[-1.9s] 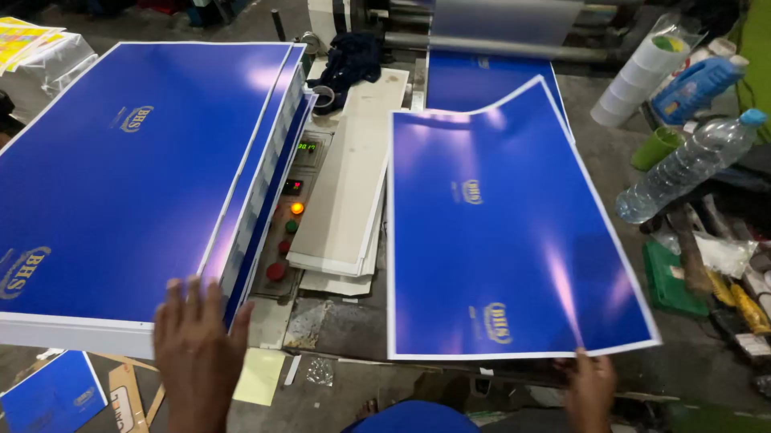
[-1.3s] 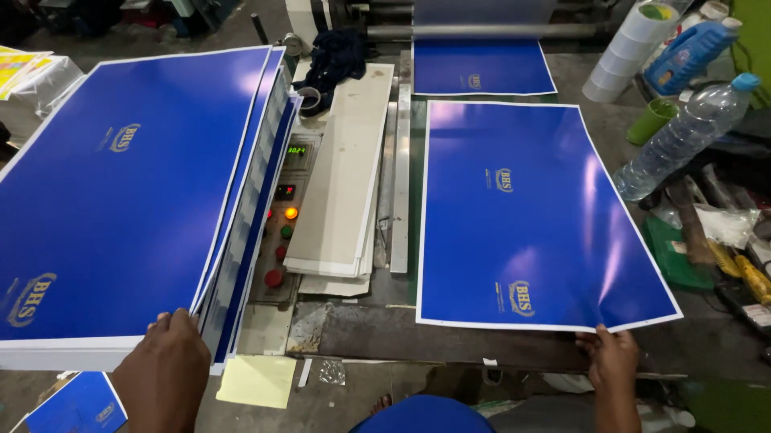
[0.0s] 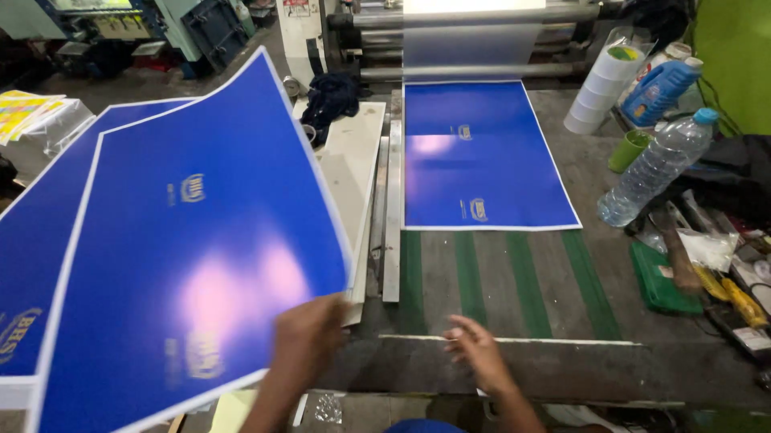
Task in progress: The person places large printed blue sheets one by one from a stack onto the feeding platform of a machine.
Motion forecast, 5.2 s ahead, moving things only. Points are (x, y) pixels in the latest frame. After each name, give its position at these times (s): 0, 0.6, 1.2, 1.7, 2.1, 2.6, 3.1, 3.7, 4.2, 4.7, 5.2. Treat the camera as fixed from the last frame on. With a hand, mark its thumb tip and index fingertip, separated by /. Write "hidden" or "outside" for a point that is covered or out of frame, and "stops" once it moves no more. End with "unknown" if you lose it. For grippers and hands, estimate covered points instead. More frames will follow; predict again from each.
large blue printed sheet: (193, 247) (316, 271) (483, 277) (495, 262) (471, 221) (455, 119) stops
large blue printed sheet: (42, 229) (42, 229) (42, 229) (42, 229) (104, 232) (85, 233) (70, 244) (215, 284) (351, 263) (504, 263) (481, 222)
left hand: (340, 314)/(340, 310) (406, 370)/(395, 338) (181, 362)/(118, 371) (183, 373)/(140, 396) (141, 366)/(127, 399) (155, 353)/(112, 380) (80, 359)/(81, 375) (399, 352)/(391, 334) (337, 353)/(335, 329) (179, 368)/(135, 380) (146, 364)/(128, 399)
right hand: (456, 330)/(452, 318) (450, 357)/(445, 347) (610, 377)/(610, 367) (614, 382)/(615, 372) (561, 309)/(562, 299) (561, 339)/(567, 328) (531, 340)/(530, 329) (393, 382)/(383, 344) (485, 351)/(483, 344) (611, 387)/(612, 377) (562, 309)/(562, 302)

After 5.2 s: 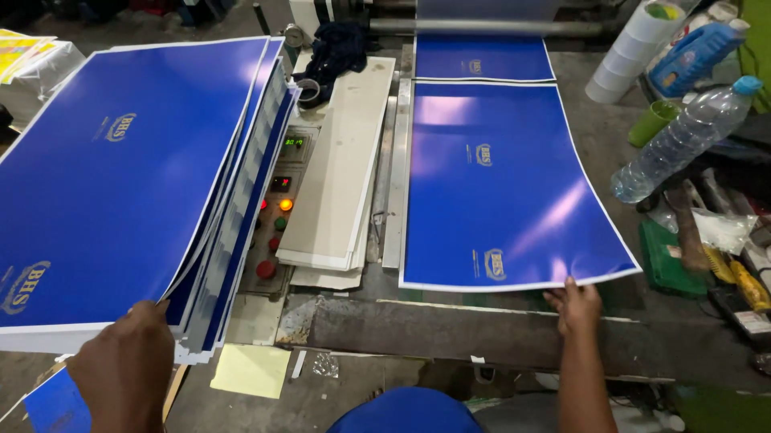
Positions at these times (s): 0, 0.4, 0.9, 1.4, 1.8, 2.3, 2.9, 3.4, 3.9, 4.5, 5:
large blue printed sheet: (500, 180) (456, 87) (456, 87) (456, 87) (456, 87) (456, 87) (456, 87) (456, 87) (456, 87) hidden hidden
large blue printed sheet: (120, 174) (110, 179) (83, 186) (137, 272) (159, 278) (369, 232) (496, 224) (494, 167) (454, 116) stops
large blue printed sheet: hidden hidden hidden outside outside outside (120, 199) (121, 192) (97, 175) (264, 246) (370, 251)
left hand: (159, 307)/(143, 339) (142, 291)/(138, 311) (119, 276)/(114, 307) (398, 322)/(392, 318) (417, 341)/(416, 325) (271, 316)/(271, 307) (200, 327)/(191, 346) (156, 301)/(145, 345) (183, 280)/(196, 274) (427, 352)/(431, 331) (325, 327)/(316, 310)
right hand: (568, 278)/(569, 272) (551, 287)/(563, 277) (489, 313)/(486, 299) (376, 369)/(371, 349) (427, 331)/(419, 337) (519, 322)/(519, 314) (614, 348)/(612, 339) (589, 260)/(589, 251) (537, 266)/(542, 256) (420, 351)/(419, 338) (520, 322)/(515, 317)

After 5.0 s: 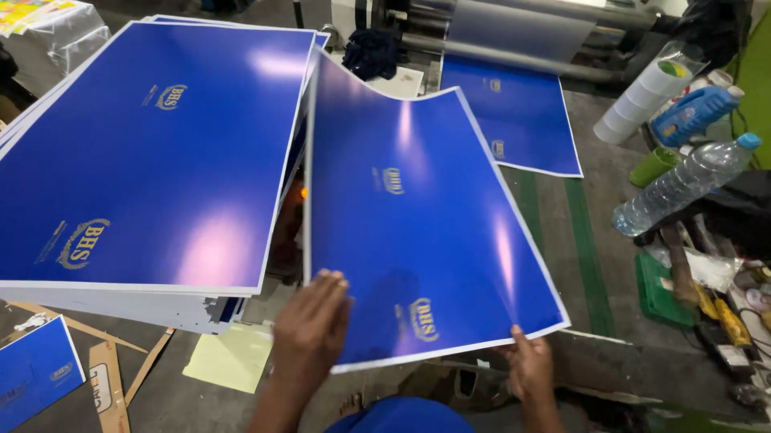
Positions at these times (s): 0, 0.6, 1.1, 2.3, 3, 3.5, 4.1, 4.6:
large blue printed sheet: (416, 223) (527, 250) (526, 225) (564, 63) stops
large blue printed sheet: (163, 150) (163, 150) (226, 146) (300, 193) (355, 205) (483, 236) (538, 230) (527, 186)
large blue printed sheet: hidden hidden hidden (54, 227) (54, 227) (54, 227) (207, 148) (193, 143)
left hand: (348, 300)/(342, 282) (256, 285)/(241, 271) (219, 256)/(203, 268) (392, 295)/(396, 277) (470, 385)/(478, 345) (319, 301)/(297, 263) (261, 284)/(255, 268) (231, 269)/(218, 263)
right hand: (516, 327)/(512, 323) (618, 371)/(621, 364) (600, 317)/(602, 311) (399, 334)/(395, 308) (451, 322)/(444, 312) (565, 352)/(565, 339) (589, 358)/(591, 349) (575, 294)/(575, 286)

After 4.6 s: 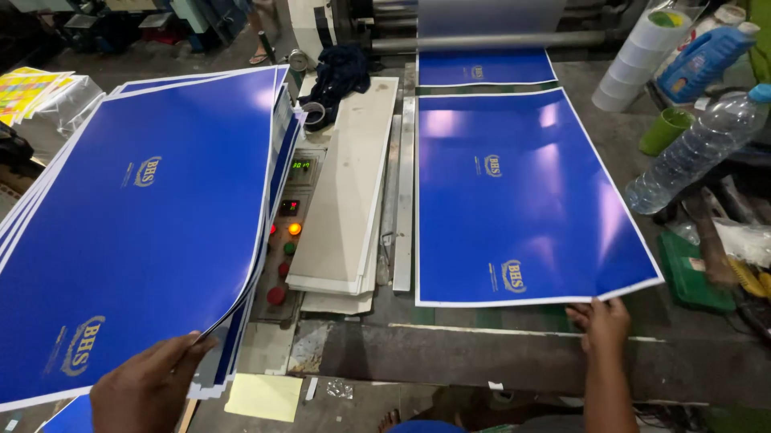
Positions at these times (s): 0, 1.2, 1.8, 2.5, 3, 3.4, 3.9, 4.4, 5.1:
large blue printed sheet: (518, 192) (460, 156) (460, 156) (460, 156) (460, 156) (460, 156) hidden hidden hidden
large blue printed sheet: (145, 223) (188, 281) (354, 261) (537, 258) (506, 206) (367, 178) stops
large blue printed sheet: hidden (113, 269) (113, 269) (113, 269) (118, 265) (114, 244) (153, 330) (162, 335) (483, 267)
left hand: (208, 342)/(195, 336) (400, 340)/(392, 312) outside/(463, 432) (259, 356)/(248, 334) (218, 340)/(214, 333) (130, 302)/(136, 316) (376, 324)/(366, 318) (437, 390)/(439, 368) (322, 356)/(313, 324)
right hand: (594, 296)/(593, 286) (389, 381)/(379, 341) (495, 342)/(493, 331) (634, 380)/(636, 364) (583, 295)/(583, 284) (571, 311)/(577, 300) (428, 349)/(426, 324) (452, 341)/(435, 334) (613, 375)/(614, 361)

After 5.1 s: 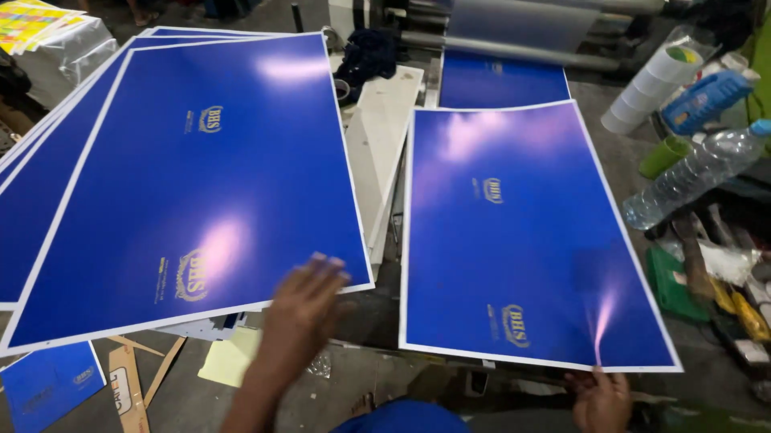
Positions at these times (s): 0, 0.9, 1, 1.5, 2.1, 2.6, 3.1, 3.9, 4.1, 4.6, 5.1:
large blue printed sheet: (518, 235) (521, 196) (521, 187) (517, 68) (517, 68) (517, 68) (517, 68) (517, 68) (517, 68) (517, 68) hidden
large blue printed sheet: (205, 180) (210, 178) (206, 173) (197, 173) (194, 171) (258, 163) (379, 209) (539, 204) (534, 183) (521, 129) (521, 129)
large blue printed sheet: hidden hidden hidden (302, 264) (302, 264) (302, 264) (302, 264) (302, 264) (215, 187) (167, 169) (288, 213)
left hand: (347, 307)/(342, 276) (280, 307)/(280, 275) (263, 292)/(268, 272) (240, 245)/(226, 249) (215, 242)/(202, 267) (333, 286)/(329, 279) (422, 378)/(422, 337) (298, 339)/(292, 287) (292, 333)/(289, 293) (196, 255)/(193, 252) (424, 311)/(422, 286)
right hand: (595, 365)/(597, 352) (581, 298)/(578, 295) (580, 296)/(579, 288) (551, 330)/(551, 319) (478, 313)/(473, 299) (447, 313)/(439, 290) (488, 315)/(488, 311) (597, 337)/(604, 327) (586, 296)/(589, 291) (567, 280)/(578, 279) (439, 316)/(427, 301)

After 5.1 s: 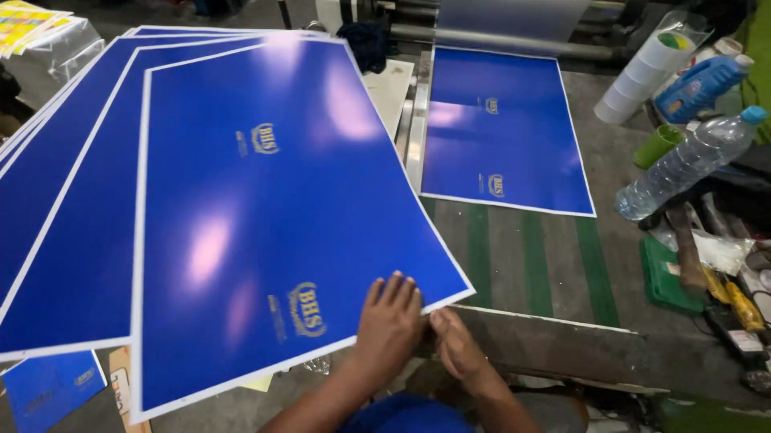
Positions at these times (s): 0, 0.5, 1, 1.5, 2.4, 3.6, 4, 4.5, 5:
large blue printed sheet: (277, 216) (385, 219) (502, 250) (509, 247) (508, 167) (482, 112) stops
large blue printed sheet: (90, 229) (90, 229) (192, 185) (194, 189) (186, 190) (377, 227) (457, 240) (514, 256) (538, 267)
left hand: (417, 311)/(414, 286) (376, 357)/(372, 318) (284, 317)/(281, 284) (277, 299)/(279, 278) (272, 302)/(272, 282) (435, 390)/(435, 344) (285, 282)/(233, 260) (244, 284)/(238, 284) (232, 293)/(226, 292)
right hand: (433, 315)/(421, 300) (520, 322)/(522, 308) (608, 372)/(613, 360) (608, 379)/(610, 370) (577, 254)/(576, 251) (493, 311)/(491, 305) (562, 341)/(564, 333) (630, 376)/(637, 360) (652, 392)/(661, 380)

